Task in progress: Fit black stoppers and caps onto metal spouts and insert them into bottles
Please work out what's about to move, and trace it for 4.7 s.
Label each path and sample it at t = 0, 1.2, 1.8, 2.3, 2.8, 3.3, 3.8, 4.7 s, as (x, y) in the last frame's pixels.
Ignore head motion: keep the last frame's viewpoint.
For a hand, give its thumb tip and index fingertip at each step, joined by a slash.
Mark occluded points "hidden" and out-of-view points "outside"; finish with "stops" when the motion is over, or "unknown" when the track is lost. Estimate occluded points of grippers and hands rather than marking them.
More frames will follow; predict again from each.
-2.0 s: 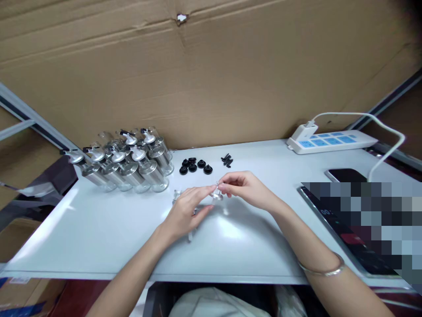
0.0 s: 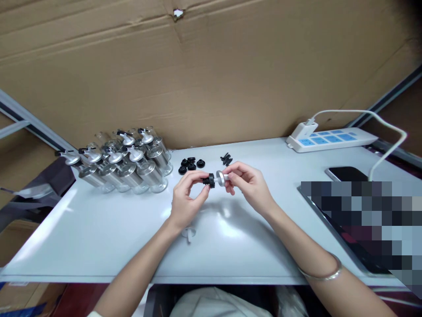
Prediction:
silver metal pour spout: (222, 178) (217, 181) (216, 182) (215, 181) (215, 180) (214, 180) (212, 179) (212, 189)
left hand: (206, 185)/(209, 178) (207, 186)/(209, 179) (209, 186)/(212, 181) (208, 185)/(212, 181) (210, 187)/(214, 179) (212, 184)/(211, 180) (214, 185)/(211, 177) (212, 191)/(206, 188)
right hand: (226, 174)/(226, 177) (219, 180)/(221, 181) (217, 181)/(220, 183) (215, 180)/(215, 182) (215, 184)/(215, 178) (218, 182)/(217, 180) (217, 184)/(215, 179) (216, 193)/(214, 187)

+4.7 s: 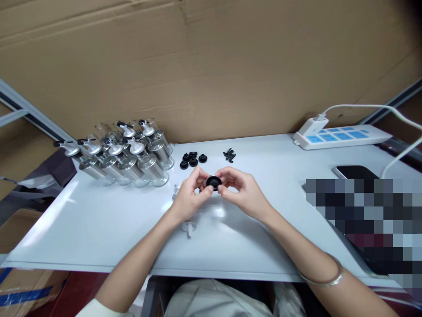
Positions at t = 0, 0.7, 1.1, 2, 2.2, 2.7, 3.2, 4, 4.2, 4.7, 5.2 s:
silver metal pour spout: (214, 185) (214, 185) (214, 180) (215, 168) (213, 170) (214, 171) (215, 171) (215, 173) (215, 172) (215, 172) (225, 183)
black ribbed stopper: (214, 182) (213, 183) (213, 180) (214, 177) (213, 179) (214, 180) (215, 182) (215, 183) (215, 182) (215, 183) (224, 194)
small black spout cap: hidden hidden hidden hidden hidden hidden (230, 161) (230, 161) (231, 162) (233, 166) (227, 169)
left hand: (214, 187)/(207, 183) (213, 188)/(206, 185) (211, 179)/(210, 180) (213, 185)/(214, 170) (214, 183)/(213, 171) (217, 185)/(215, 173) (218, 188)/(221, 171) (218, 187)/(223, 172) (217, 187)/(222, 171) (217, 187)/(222, 172) (226, 200)/(233, 185)
right hand: (219, 189)/(216, 182) (217, 190)/(215, 183) (214, 181)/(212, 176) (219, 179)/(219, 171) (218, 179)/(214, 172) (222, 178)/(216, 174) (222, 176)/(216, 177) (228, 172)/(227, 167) (230, 172)/(227, 168) (233, 164)/(235, 164) (225, 171)/(228, 172)

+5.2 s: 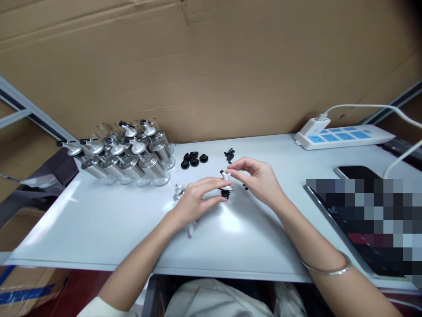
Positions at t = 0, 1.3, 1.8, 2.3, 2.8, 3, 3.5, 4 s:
left hand: (227, 200)/(234, 185) (227, 200)/(233, 183) (227, 201)/(237, 188) (226, 202)/(238, 190) (226, 201)/(237, 188) (225, 201)/(236, 189) (223, 197)/(217, 160) (224, 196)/(220, 162)
right hand: (226, 171)/(229, 172) (236, 163)/(242, 164) (231, 169)/(236, 168) (228, 174)/(231, 174) (228, 172)/(229, 174) (228, 173)/(228, 173) (226, 176)/(222, 169) (227, 175)/(224, 167)

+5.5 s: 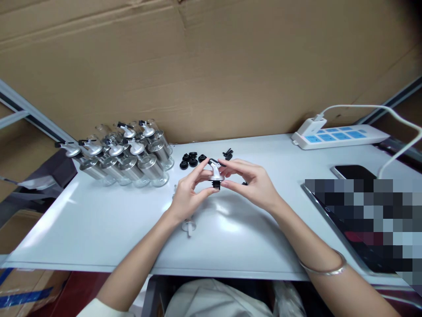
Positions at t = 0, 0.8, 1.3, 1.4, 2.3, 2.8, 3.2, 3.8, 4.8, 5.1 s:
silver metal pour spout: (216, 173) (216, 175) (213, 172) (213, 173) (213, 183) (221, 178) (225, 173) (233, 168) (259, 161) (259, 167)
black ribbed stopper: (216, 184) (216, 185) (214, 181) (213, 182) (211, 192) (216, 183) (219, 179) (225, 172) (244, 164) (245, 171)
small black spout cap: (214, 162) (215, 165) (211, 163) (211, 163) (216, 174) (230, 165) (234, 161) (243, 157) (280, 152) (282, 157)
glass bottle with steel sleeve: hidden hidden hidden hidden hidden hidden (111, 147) hidden (237, 224) (242, 223)
left hand: (217, 190)/(210, 157) (217, 190)/(211, 160) (215, 187)/(213, 175) (215, 187)/(213, 174) (209, 199)/(216, 187) (111, 118)/(110, 104) (117, 143)/(114, 136) unknown
right hand: (220, 182)/(215, 161) (220, 181)/(214, 168) (217, 184)/(213, 175) (218, 184)/(215, 175) (213, 181)/(216, 179) (223, 171)/(225, 176) (228, 167)/(230, 171) (238, 161)/(238, 167) (270, 158)/(265, 155) (273, 164)/(267, 160)

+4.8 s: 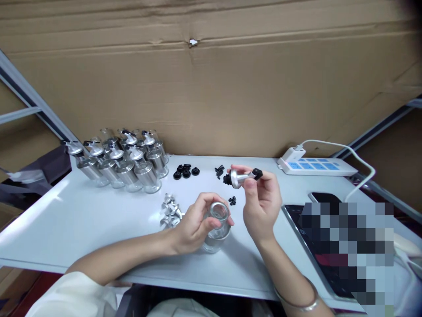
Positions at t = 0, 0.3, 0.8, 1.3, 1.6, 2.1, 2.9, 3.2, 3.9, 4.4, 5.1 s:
silver metal pour spout: (239, 179) (238, 184) (230, 201) (223, 204) (223, 204) (222, 207) (220, 209) (218, 210) (217, 204) (176, 177) (99, 167)
black ribbed stopper: (228, 180) (227, 185) (225, 212) hidden hidden hidden hidden hidden hidden hidden hidden
small black spout cap: (256, 173) (256, 177) (238, 186) (226, 194) (230, 193) (235, 203) (225, 200) (224, 201) (222, 199) (173, 166) (82, 164)
glass bottle with steel sleeve: (215, 231) (219, 232) (217, 229) (215, 227) (215, 228) (214, 227) (215, 228) (214, 228) (214, 227) (185, 204) (117, 188)
left hand: (217, 221)/(223, 205) (225, 227)/(227, 210) (225, 215)/(235, 220) (225, 215)/(236, 225) (225, 217)/(237, 223) (223, 231)/(236, 222) (214, 199)/(228, 210) (214, 200)/(227, 209) (214, 209)/(228, 198) (168, 187)/(187, 172) (99, 166)/(102, 163)
right hand: (248, 177)/(245, 174) (249, 182)/(245, 178) (238, 191)/(225, 194) (228, 198)/(215, 203) (226, 202)/(217, 204) (226, 211)/(221, 206) (222, 210)/(213, 207) (222, 212)/(215, 207) (221, 211)/(208, 197) (239, 181)/(217, 175) (225, 183)/(212, 180)

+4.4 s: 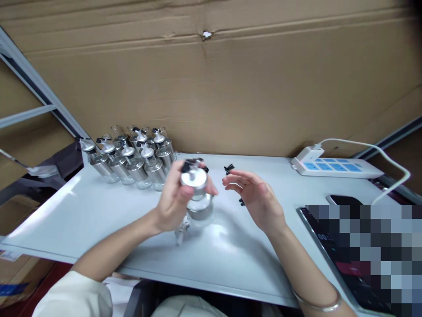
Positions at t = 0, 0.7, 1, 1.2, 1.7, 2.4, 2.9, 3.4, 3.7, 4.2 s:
silver metal pour spout: (193, 176) (111, 164) (107, 162) (108, 158) (112, 148) stops
small black spout cap: (189, 165) (96, 161) (94, 158) (102, 151) (106, 141) stops
glass bottle with steel sleeve: (200, 204) (128, 185) (125, 180) (124, 178) (125, 169) stops
glass bottle with steel sleeve: hidden hidden hidden hidden hidden (107, 148) (101, 143) (51, 146) (65, 165) (96, 178)
left hand: (187, 187)/(203, 171) (111, 163)/(113, 160) (107, 161)/(106, 158) (105, 160)/(106, 157) (115, 154)/(108, 145) (108, 137)/(105, 128) (107, 131)/(95, 126) outside (21, 140)/(14, 148) (84, 156)/(82, 159)
right hand: (258, 182)/(232, 174) (241, 183)/(225, 180) (236, 185)/(222, 182) (234, 185)/(221, 183) (231, 188)/(218, 185) (230, 189)/(217, 187) (229, 191)/(217, 189) (233, 191)/(215, 190) (202, 184)/(198, 180) (181, 145)/(176, 139)

